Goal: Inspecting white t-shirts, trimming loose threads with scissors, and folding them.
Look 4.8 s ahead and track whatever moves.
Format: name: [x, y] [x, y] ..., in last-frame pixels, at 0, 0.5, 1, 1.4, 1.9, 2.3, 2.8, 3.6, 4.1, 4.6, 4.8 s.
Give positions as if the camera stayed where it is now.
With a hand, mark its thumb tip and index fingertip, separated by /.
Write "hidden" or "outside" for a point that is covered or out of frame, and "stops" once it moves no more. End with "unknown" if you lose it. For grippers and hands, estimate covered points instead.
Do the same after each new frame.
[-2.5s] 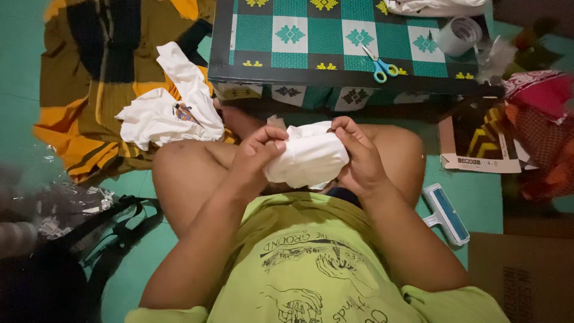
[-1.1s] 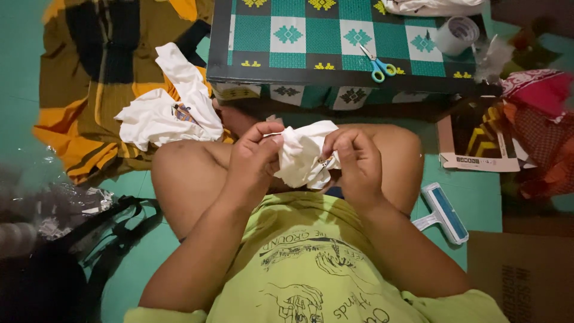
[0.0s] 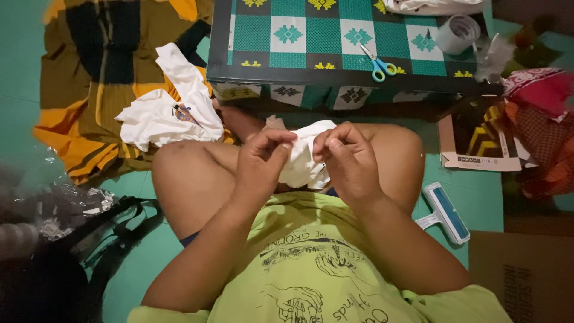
white t-shirt with purple and orange print: [305, 155] [314, 156] [308, 154] [301, 153] [299, 154] [306, 146] [314, 143] [318, 142] [305, 154] [304, 156] [296, 162]
blue-handled scissors: [378, 64] [378, 64] [373, 61] [374, 70] [342, 107] [316, 170] [302, 161] [299, 150] [380, 57] stops
left hand: [289, 143]/[294, 135] [301, 144]/[303, 143] [284, 124]/[287, 123] [264, 109]/[269, 108] [272, 108]/[274, 110] [276, 112]/[279, 114] [277, 118]/[282, 120] [278, 123]/[282, 128] [296, 159]/[274, 173] [290, 144]/[292, 139] [285, 125]/[289, 131]
right hand: [331, 140]/[331, 142] [327, 106]/[328, 110] [372, 80]/[384, 72] [375, 91]/[384, 75] [361, 111]/[332, 100] [328, 184]/[298, 165] [323, 176]/[291, 170] [313, 163]/[289, 155] [385, 66]/[391, 69] [312, 122]/[295, 97] [295, 150]/[283, 115]

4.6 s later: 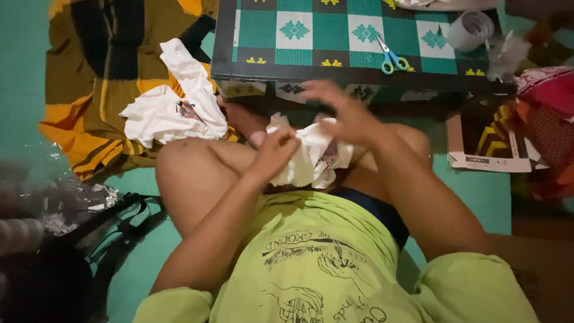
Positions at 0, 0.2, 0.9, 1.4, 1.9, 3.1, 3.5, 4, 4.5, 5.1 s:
white t-shirt with purple and orange print: [309, 156] [302, 163] [335, 122] [351, 148] [357, 161] [358, 154] [349, 155] [352, 163] [347, 152] [325, 169]
left hand: [296, 144]/[298, 139] [291, 125]/[295, 131] [246, 111]/[250, 107] [326, 137]/[334, 110] [313, 140]/[313, 137] [333, 142]/[335, 149] [304, 156]/[305, 163] [353, 173]/[344, 174] [299, 156]/[303, 161] [314, 163]/[312, 163]
right hand: [319, 123]/[302, 97] [301, 151]/[289, 115] [418, 74]/[399, 72] [411, 104]/[399, 110] [425, 128]/[426, 137] [402, 121]/[406, 132] [418, 119]/[420, 130] [370, 154]/[378, 149] [420, 113]/[416, 117] [347, 141]/[339, 161]

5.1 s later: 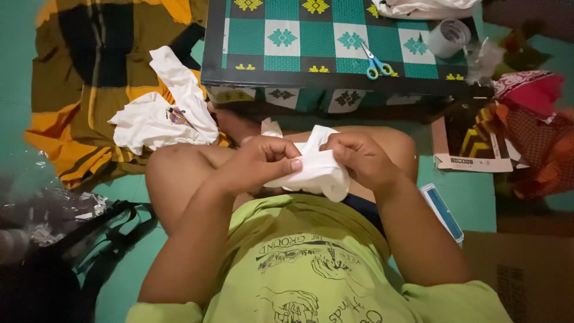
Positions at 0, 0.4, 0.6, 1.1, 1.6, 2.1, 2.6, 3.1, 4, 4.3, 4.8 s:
white t-shirt with purple and orange print: [314, 170] [320, 167] [322, 167] [334, 171] [324, 167] [332, 162] [319, 174] [322, 161] [311, 163] [314, 158] [303, 177]
left hand: [302, 164]/[301, 165] [299, 169]/[295, 171] [295, 164]/[298, 161] [331, 162]/[333, 158] [290, 131]/[292, 110] [306, 161]/[308, 157] [308, 160]/[312, 156] [269, 162]/[268, 164] [276, 151]/[277, 153] [257, 137]/[262, 145] [300, 148]/[304, 153]
right hand: [334, 143]/[327, 162] [358, 134]/[354, 154] [366, 133]/[360, 156] [358, 138]/[355, 159] [362, 130]/[361, 153] [374, 116]/[371, 143] [329, 157]/[335, 168] [407, 111]/[402, 130] [367, 121]/[371, 141] [397, 121]/[405, 139] [311, 146]/[312, 160]

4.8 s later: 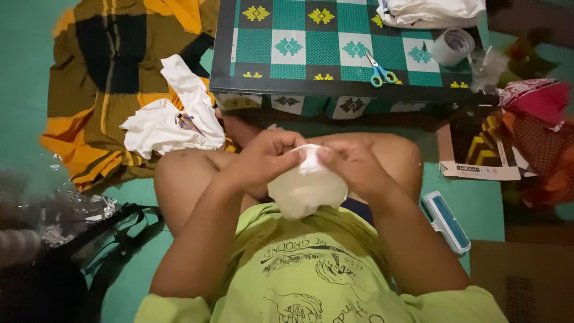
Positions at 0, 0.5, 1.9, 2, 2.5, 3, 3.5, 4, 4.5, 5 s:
white t-shirt with purple and orange print: [307, 181] [346, 152] [345, 142] [347, 144] [347, 146] [347, 145] [323, 158] [369, 119] [291, 138] [291, 133]
left hand: [303, 153]/[308, 158] [258, 132]/[268, 135] [284, 159]/[275, 158] [279, 157]/[271, 156] [271, 147]/[266, 150] [266, 131]/[263, 137] [323, 130]/[331, 122] [289, 156]/[289, 148] [273, 94]/[275, 88] [250, 91]/[256, 93]
right hand: [315, 151]/[315, 164] [488, 112]/[466, 109] [470, 82]/[463, 89] [474, 87]/[464, 93] [476, 94]/[468, 108] [473, 95]/[465, 103] [321, 159]/[314, 146] [414, 87]/[447, 79] [303, 210]/[294, 173] [310, 163]/[308, 147]

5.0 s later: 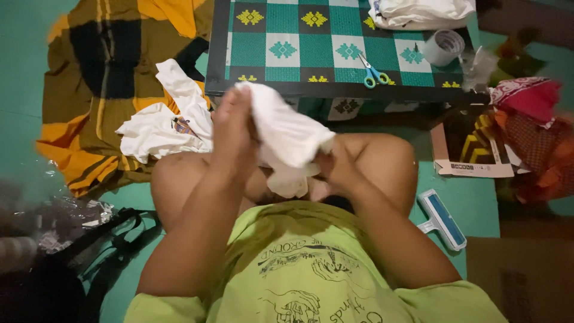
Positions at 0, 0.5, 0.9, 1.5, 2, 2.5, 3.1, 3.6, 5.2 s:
white t-shirt with purple and orange print: [287, 135] [263, 137] [286, 123] [243, 131] [287, 130] [288, 119] [278, 67] outside outside
blue-handled scissors: [371, 71] [396, 71] [427, 67] stops
left hand: [246, 93]/[252, 96] [229, 91]/[234, 99] [257, 75]/[260, 80] [202, 65]/[225, 73] [275, 141]/[259, 98] [240, 87]/[242, 73] outside outside outside
right hand: [306, 164]/[304, 148] [373, 93]/[385, 77] [282, 163]/[285, 136] [265, 146]/[259, 133] [297, 90]/[293, 101] [334, 96]/[331, 88] [374, 36]/[379, 43] outside outside

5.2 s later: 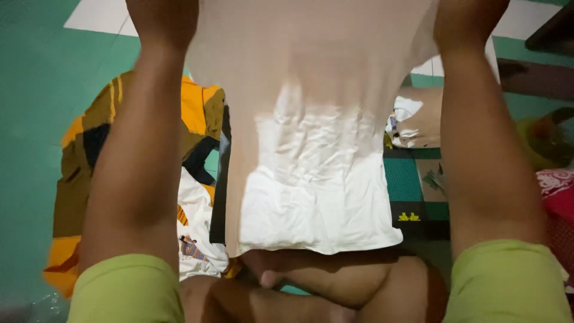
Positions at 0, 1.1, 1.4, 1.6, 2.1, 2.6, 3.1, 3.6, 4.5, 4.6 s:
white t-shirt with purple and orange print: [309, 126] [311, 133] [311, 173] [306, 184] [304, 189] [304, 186] [305, 188] [306, 195] [307, 184] [311, 186]
left hand: [178, 9]/[189, 12] [215, 21]/[209, 18] [211, 127]/[207, 128] [213, 201]/[209, 195] [231, 265]/[227, 243] [230, 246]/[230, 236] [242, 229]/[241, 225] [237, 217]/[234, 215] [220, 139]/[216, 135] [240, 142]/[230, 129]
right hand: outside [432, 13]/[430, 9] [423, 119]/[415, 123] [397, 198]/[393, 197] [402, 252]/[398, 231] [395, 227]/[395, 221] [395, 208]/[395, 203] [388, 206]/[394, 207] [379, 135]/[390, 123] [375, 141]/[380, 133]

